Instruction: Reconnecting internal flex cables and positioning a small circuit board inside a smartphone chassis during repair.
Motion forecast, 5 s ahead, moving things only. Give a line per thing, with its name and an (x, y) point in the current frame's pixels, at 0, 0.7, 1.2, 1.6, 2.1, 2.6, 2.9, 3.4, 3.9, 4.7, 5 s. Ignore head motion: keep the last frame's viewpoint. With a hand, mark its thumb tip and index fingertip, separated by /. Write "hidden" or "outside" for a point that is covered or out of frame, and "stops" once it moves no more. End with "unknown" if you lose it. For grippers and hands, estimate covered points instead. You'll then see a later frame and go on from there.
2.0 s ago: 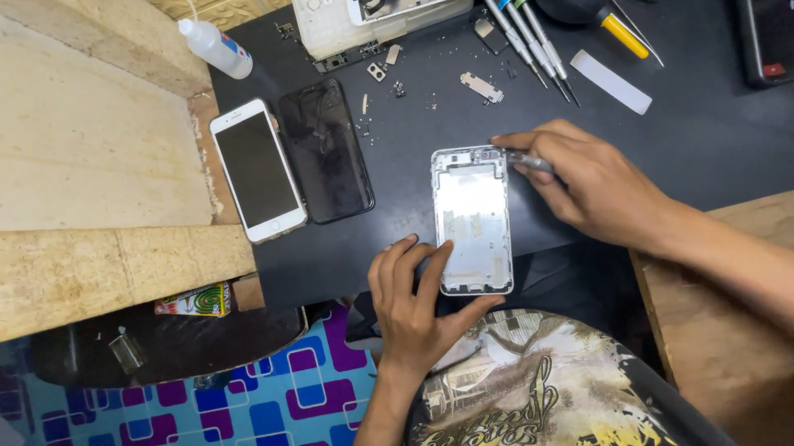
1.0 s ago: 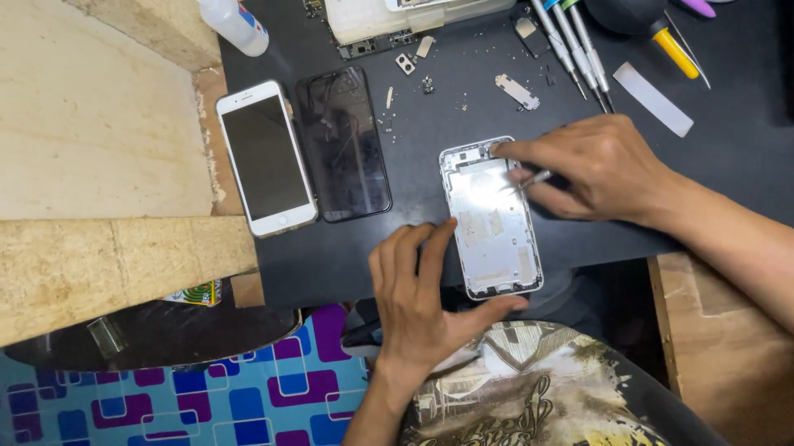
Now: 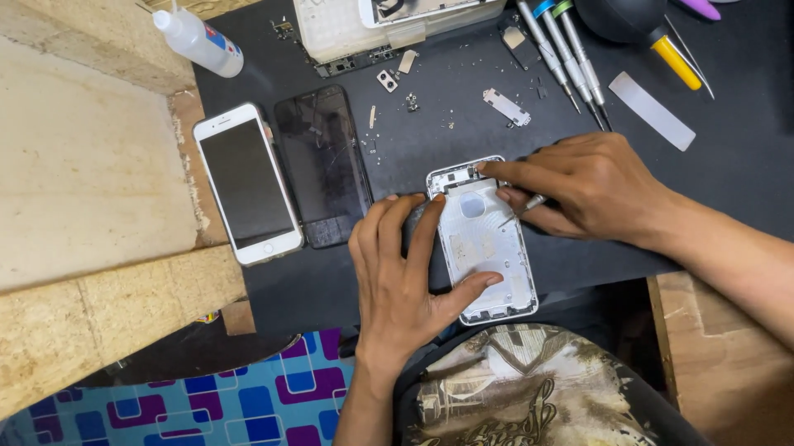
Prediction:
red-capped precision screwdriver: (538, 201) (525, 208) (521, 205) (574, 169) (455, 76) (441, 97) (467, 95) (535, 193) (528, 197) (525, 196) (549, 168)
small dark metal bracket: (412, 103) (412, 103) (412, 103) (412, 103) (412, 103) (410, 100) (433, 125) (477, 172) (474, 172) hidden hidden
left hand: (499, 272)/(438, 204) (501, 272)/(440, 204) (499, 272)/(441, 204) (496, 273)/(437, 211) (488, 268)/(436, 218) (475, 257)/(432, 221) (475, 256)/(432, 221) (478, 254)/(436, 218) (483, 257)/(437, 213) (510, 230)/(467, 175) (502, 227)/(466, 172)
right hand: (503, 194)/(484, 172) (500, 200)/(475, 173) (502, 196)/(477, 173) (530, 184)/(513, 154) (428, 109)/(425, 75) (425, 114)/(417, 99) (444, 117)/(437, 102) (488, 193)/(488, 177) (482, 189)/(483, 177) (487, 186)/(485, 175) (500, 188)/(497, 145)

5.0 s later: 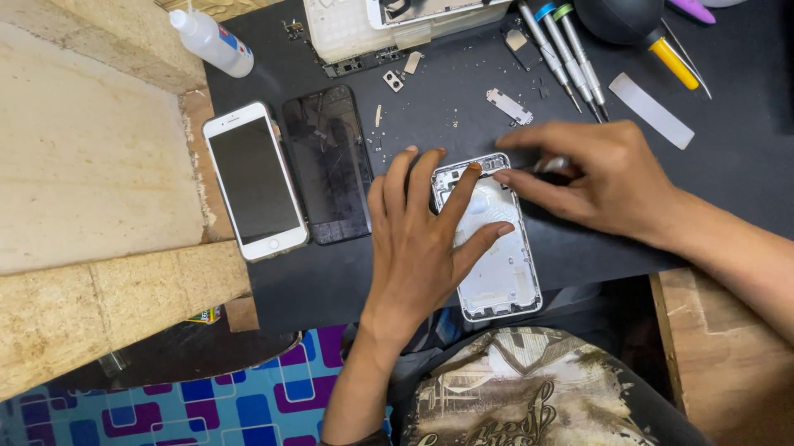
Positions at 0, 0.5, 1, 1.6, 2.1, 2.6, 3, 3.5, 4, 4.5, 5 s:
red-capped precision screwdriver: (553, 165) (596, 130) (620, 115) (488, 43) (444, 43) (446, 42) (449, 41) (461, 36) (494, 61) (528, 130) (521, 136)
left hand: (507, 223)/(471, 168) (517, 229)/(471, 170) (518, 233)/(471, 170) (517, 232)/(470, 171) (514, 234)/(464, 169) (517, 234)/(467, 170) (516, 233)/(468, 171) (513, 230)/(469, 170) (500, 223)/(473, 174) (489, 209)/(478, 168) (480, 202)/(479, 167)
right hand: (505, 185)/(502, 142) (634, 121)/(552, 111) (563, 125)/(541, 120) (462, 68)/outside (423, 65)/outside (423, 62)/outside (425, 64)/outside (434, 58)/outside (465, 90)/outside (494, 158)/(553, 59) (491, 167)/(546, 74)

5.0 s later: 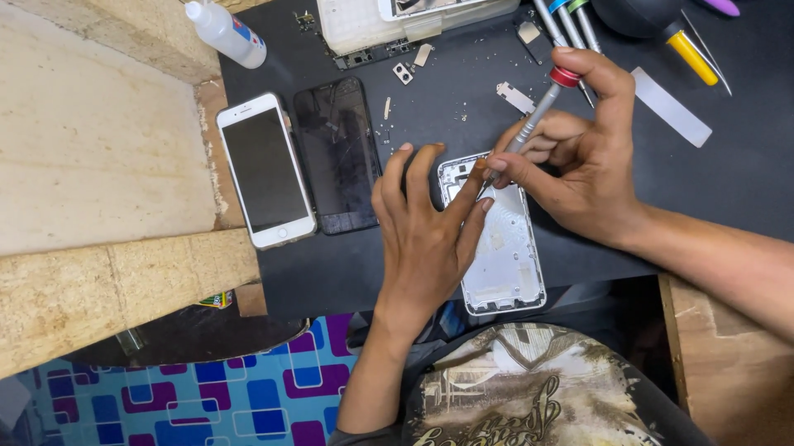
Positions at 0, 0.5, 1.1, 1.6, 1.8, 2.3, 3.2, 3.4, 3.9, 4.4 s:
silver smartphone chassis: (493, 233) (491, 232) (490, 233) (490, 232) (490, 233) (491, 237) (537, 229) (539, 229) (545, 216) (547, 214)
red-capped precision screwdriver: (527, 130) (529, 130) (526, 133) (528, 131) (528, 132) (593, 62) (639, 177) (621, 183) (596, 193) (578, 193)
left hand: (486, 197)/(486, 162) (478, 196)/(483, 159) (481, 198)/(482, 163) (485, 199)/(483, 161) (486, 199)/(482, 161) (485, 203)/(477, 169) (516, 222)/(482, 172) stops
right hand: (497, 161)/(554, 67) (498, 164)/(559, 70) (496, 165)/(556, 72) (496, 166)/(555, 71) (498, 162)/(562, 68) (569, 64)/outside (634, 177)/(682, 157) (612, 190)/(644, 181) (569, 191)/(579, 177) (550, 192)/(557, 179)

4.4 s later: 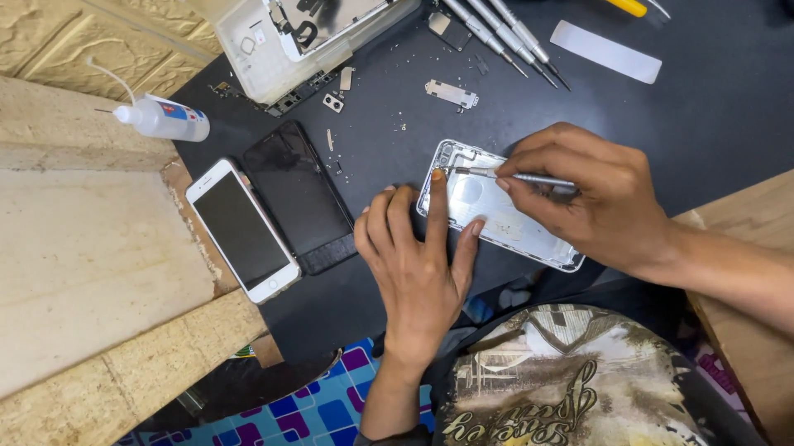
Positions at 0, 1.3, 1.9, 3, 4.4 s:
red-capped precision screwdriver: (526, 178) (519, 179) (493, 183) (490, 179) (484, 176)
right hand: (498, 185)/(501, 170) (496, 190)/(498, 173) (486, 200)/(485, 183) (481, 191)/(503, 184) (478, 196)/(477, 176)

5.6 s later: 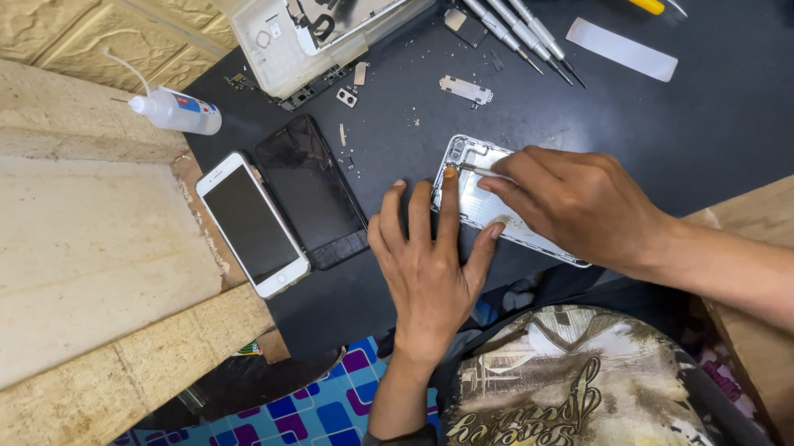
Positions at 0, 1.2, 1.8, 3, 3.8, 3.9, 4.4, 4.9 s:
red-capped precision screwdriver: (499, 175) (553, 158) (525, 47) (366, 53) (370, 55) (369, 55) (371, 59) (390, 34)
left hand: (498, 223)/(450, 173) (495, 225)/(452, 178) (497, 227)/(446, 180) (494, 219)/(439, 176) (493, 222)/(440, 178) (492, 221)/(440, 177) (491, 224)/(438, 181) (491, 228)/(442, 189)
right hand: (485, 189)/(506, 181) (523, 167)/(520, 133) (485, 76)/(482, 70) (361, 67)/(358, 7) (361, 66)/(361, 4) (361, 66)/(361, 4) (362, 68)/(363, 5) (382, 39)/outside

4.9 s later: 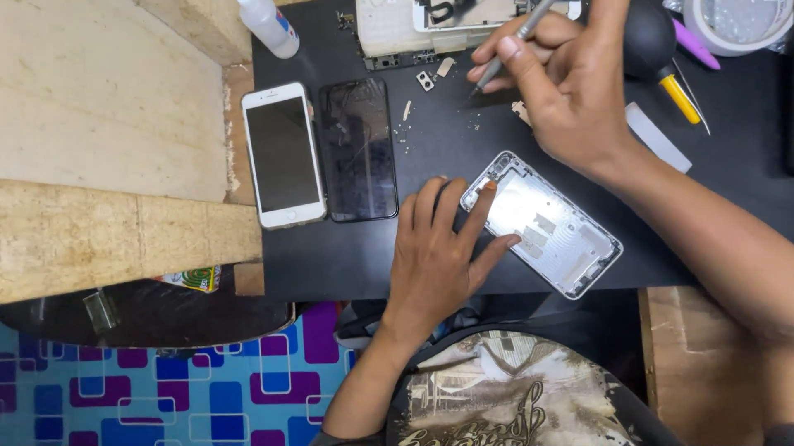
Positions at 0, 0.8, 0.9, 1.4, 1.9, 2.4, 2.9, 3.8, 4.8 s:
red-capped precision screwdriver: (516, 41) (541, 141) (538, 143) (534, 144) (525, 149) (507, 157) (507, 152) (583, 90) (651, 37)
left hand: (516, 236)/(490, 187) (518, 235)/(489, 183) (519, 235)/(489, 183) (520, 235)/(491, 181) (519, 236)/(491, 182) (518, 235)/(489, 183) (518, 236)/(487, 184) (519, 229)/(496, 180) (614, 297)/(602, 225)
right hand: (505, 42)/outside (526, 148)/(571, 101) (524, 151)/(564, 109) (520, 153)/(556, 113) (508, 167)/(543, 118) (487, 176)/(505, 131) (488, 174)/(506, 123) (544, 103)/(630, 29) (630, 36)/outside

